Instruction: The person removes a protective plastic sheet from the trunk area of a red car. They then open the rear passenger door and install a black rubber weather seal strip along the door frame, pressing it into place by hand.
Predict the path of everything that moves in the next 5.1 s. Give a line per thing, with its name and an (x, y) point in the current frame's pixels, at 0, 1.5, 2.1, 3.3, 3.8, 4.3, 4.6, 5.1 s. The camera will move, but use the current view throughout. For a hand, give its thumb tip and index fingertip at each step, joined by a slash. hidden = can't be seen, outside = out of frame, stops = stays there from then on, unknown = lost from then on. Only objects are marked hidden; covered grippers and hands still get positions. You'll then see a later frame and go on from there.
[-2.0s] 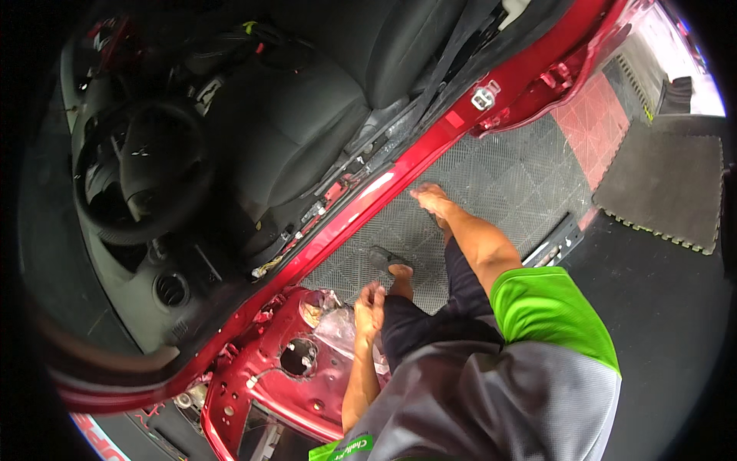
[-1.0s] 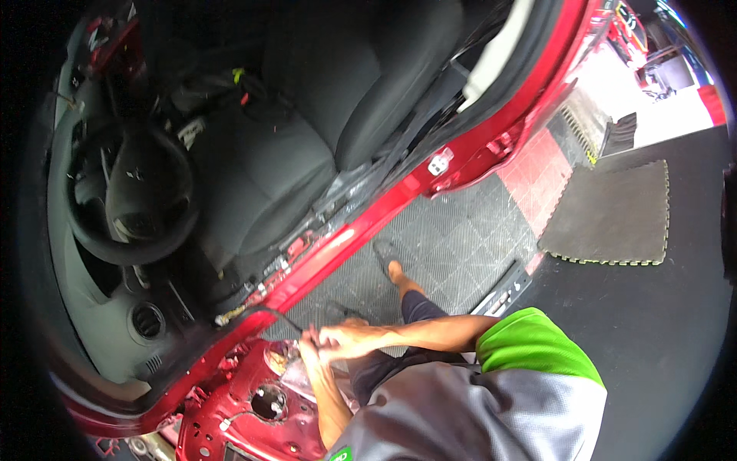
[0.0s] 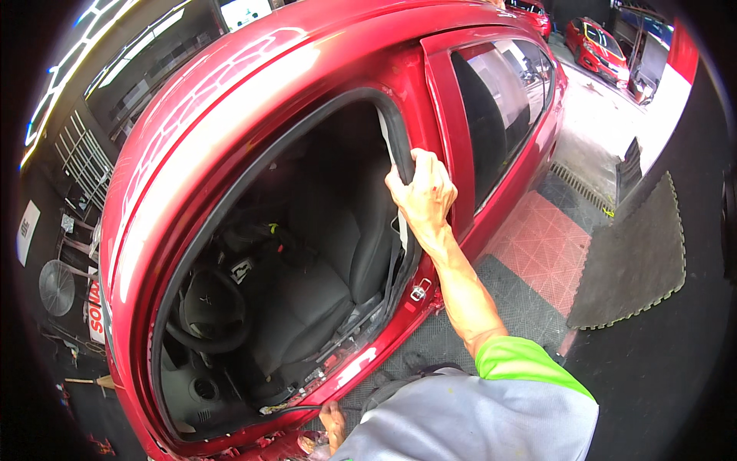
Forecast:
black rubber weather seal strip: (299, 124) (307, 120) (394, 231) (320, 124) (209, 237) (188, 271) (185, 295) (222, 267)
left hand: (335, 403)/(338, 405) (439, 207)/(406, 187) (415, 274)/(406, 262) (415, 214)/(402, 189) (373, 240)/(363, 231) (192, 418)/(192, 444) (192, 418)/(187, 429) (223, 421)/(224, 425)
right hand: (397, 167)/(415, 153) (399, 101)/(401, 103) (403, 185)/(422, 158) (403, 140)/(406, 137) (371, 83)/(355, 98) (264, 134)/(258, 136) (282, 119)/(278, 121) (288, 145)/(284, 140)

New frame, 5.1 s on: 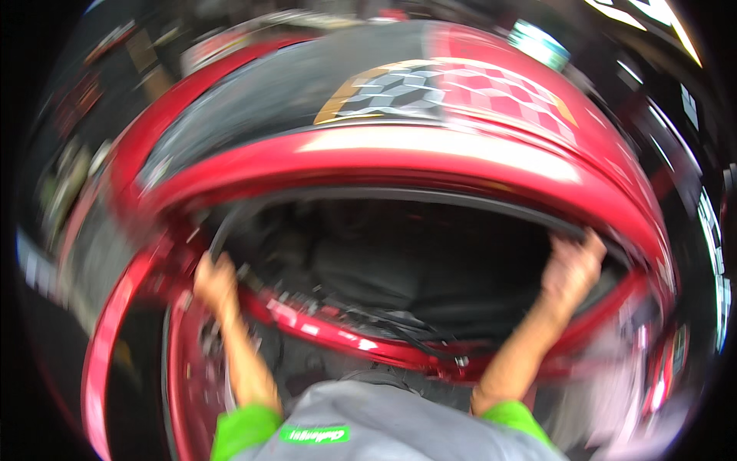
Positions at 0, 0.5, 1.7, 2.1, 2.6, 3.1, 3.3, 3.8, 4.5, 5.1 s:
black rubber weather seal strip: (438, 197) (553, 215) (537, 296) (591, 249) (606, 256) (611, 254) (615, 252) stops
left hand: (226, 256)/(218, 257) (249, 282)/(233, 283) (526, 310)/(537, 279) (580, 252)/(582, 228) (580, 267)/(597, 242) (589, 262)/(601, 241) (588, 261)/(603, 242) (589, 265)/(600, 245) (589, 253)/(596, 242) (595, 249)/(594, 242)
right hand: (595, 231)/(586, 219) (573, 216)/(566, 211) (454, 295)/(460, 282) (554, 299)/(574, 298) (587, 291)/(601, 290) (592, 286)/(596, 289) (598, 281)/(601, 285) (600, 278)/(604, 283) (605, 270)/(610, 275) (611, 260)/(625, 261)

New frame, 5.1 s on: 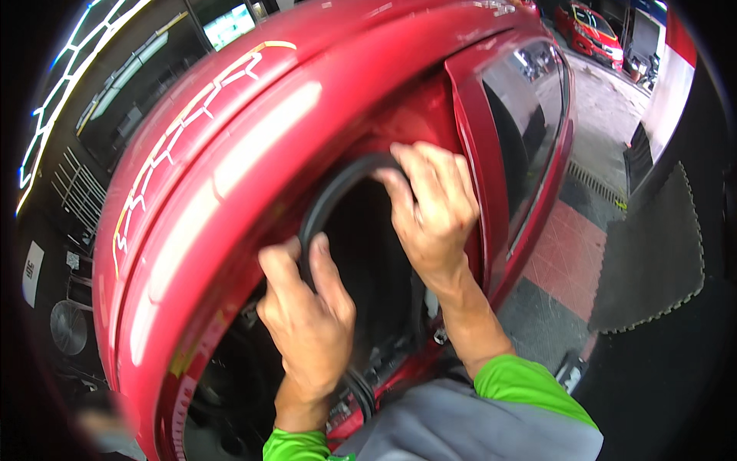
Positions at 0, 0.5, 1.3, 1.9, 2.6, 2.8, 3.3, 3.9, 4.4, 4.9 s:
black rubber weather seal strip: (351, 173) (347, 164) (307, 211) (310, 201) (326, 185) (327, 183) (309, 214) (279, 266) (207, 347) (226, 304)
left hand: (316, 244)/(299, 249) (325, 239)/(296, 233) (265, 301)/(240, 309) (258, 299)/(235, 310) (264, 304)/(236, 296) (258, 314)/(232, 306) (260, 319)/(241, 313) (279, 396)/(251, 390) (223, 378)/(203, 380) (253, 408)/(234, 406)
right hand: (385, 172)/(400, 150) (398, 172)/(410, 154) (336, 185)/(395, 144) (334, 331)/(341, 321) (369, 343)/(372, 297) (417, 319)/(426, 257) (411, 266)/(420, 200) (409, 283)/(409, 187) (242, 322)/(217, 218) (244, 336)/(210, 304)

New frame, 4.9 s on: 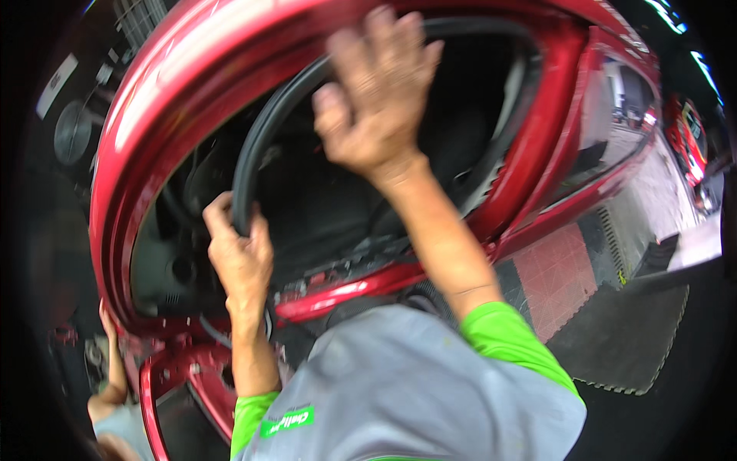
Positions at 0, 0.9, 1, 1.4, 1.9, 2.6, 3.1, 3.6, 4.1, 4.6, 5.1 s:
black rubber weather seal strip: (305, 81) (269, 94) (272, 92) (144, 253) (141, 176) (136, 202) (223, 137) (172, 141) (233, 127) (199, 144) (172, 193)
left hand: (253, 204)/(233, 192) (156, 241)/(137, 226) (151, 237)/(133, 224) (171, 244)/(155, 235) (167, 230)/(151, 227) (172, 224)/(149, 241) (168, 230)/(149, 249) (165, 229)/(143, 241) (179, 241)/(151, 249) (179, 258)/(153, 268) (179, 225)/(154, 236)
right hand: (328, 95)/(341, 32) (352, 82)/(383, 24) (356, 85)/(385, 27) (357, 86)/(376, 30) (447, 100)/(502, 38) (288, 114)/outside (444, 141)/(486, 10) (434, 141)/(464, 12) (464, 103)/outside (340, 73)/outside (175, 153)/(156, 74)

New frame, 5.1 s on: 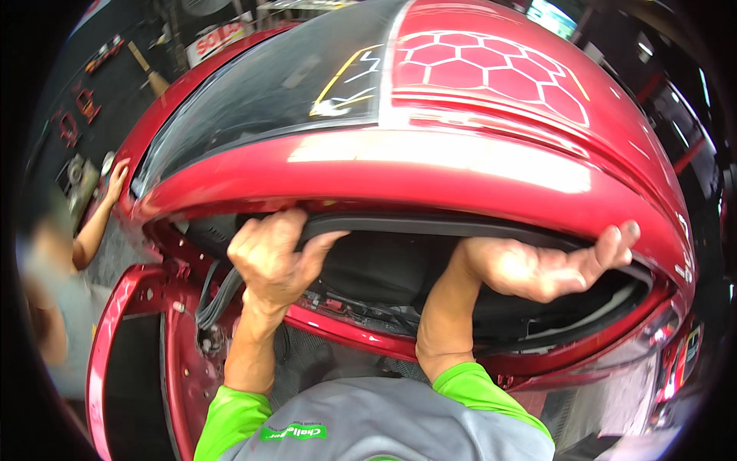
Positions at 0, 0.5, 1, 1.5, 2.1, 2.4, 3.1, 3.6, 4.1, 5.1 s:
black rubber weather seal strip: (415, 225) (349, 219) (335, 214) (298, 210) (379, 142) (444, 118) (231, 266) stops
left hand: (341, 227)/(303, 213) (287, 235)/(257, 228) (273, 219)/(232, 222) (233, 222)/(204, 233) (206, 209)/(185, 219) (205, 213)/(178, 220) (288, 414)/(281, 416) (270, 399)/(265, 399) (278, 384)/(268, 373) (278, 304)/(278, 295)
right hand: (549, 269)/(627, 251) (409, 226)/(464, 184) (355, 212)/(356, 189) (302, 197)/(294, 173) (323, 239)/(318, 221) (371, 311)/(370, 297) (424, 429)/(425, 429) (411, 448)/(409, 449) (393, 426)/(400, 423) (380, 343)/(379, 343)

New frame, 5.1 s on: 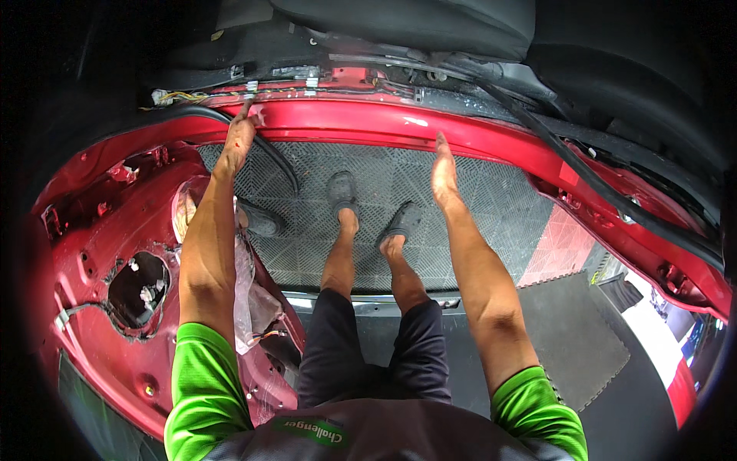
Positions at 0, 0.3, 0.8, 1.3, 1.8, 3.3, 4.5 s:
left hand: (251, 119)/(249, 103) (257, 137)/(261, 127) (231, 123)/(227, 97) (247, 141)/(239, 120) (353, 208)/(359, 197) (296, 269)/(296, 254) (300, 293)/(300, 277)
right hand: (453, 140)/(445, 136) (434, 142)/(436, 131) (437, 128)/(446, 114) (418, 153)/(426, 145) (368, 194)/(365, 184) (475, 333)/(471, 331) (488, 313)/(482, 313)

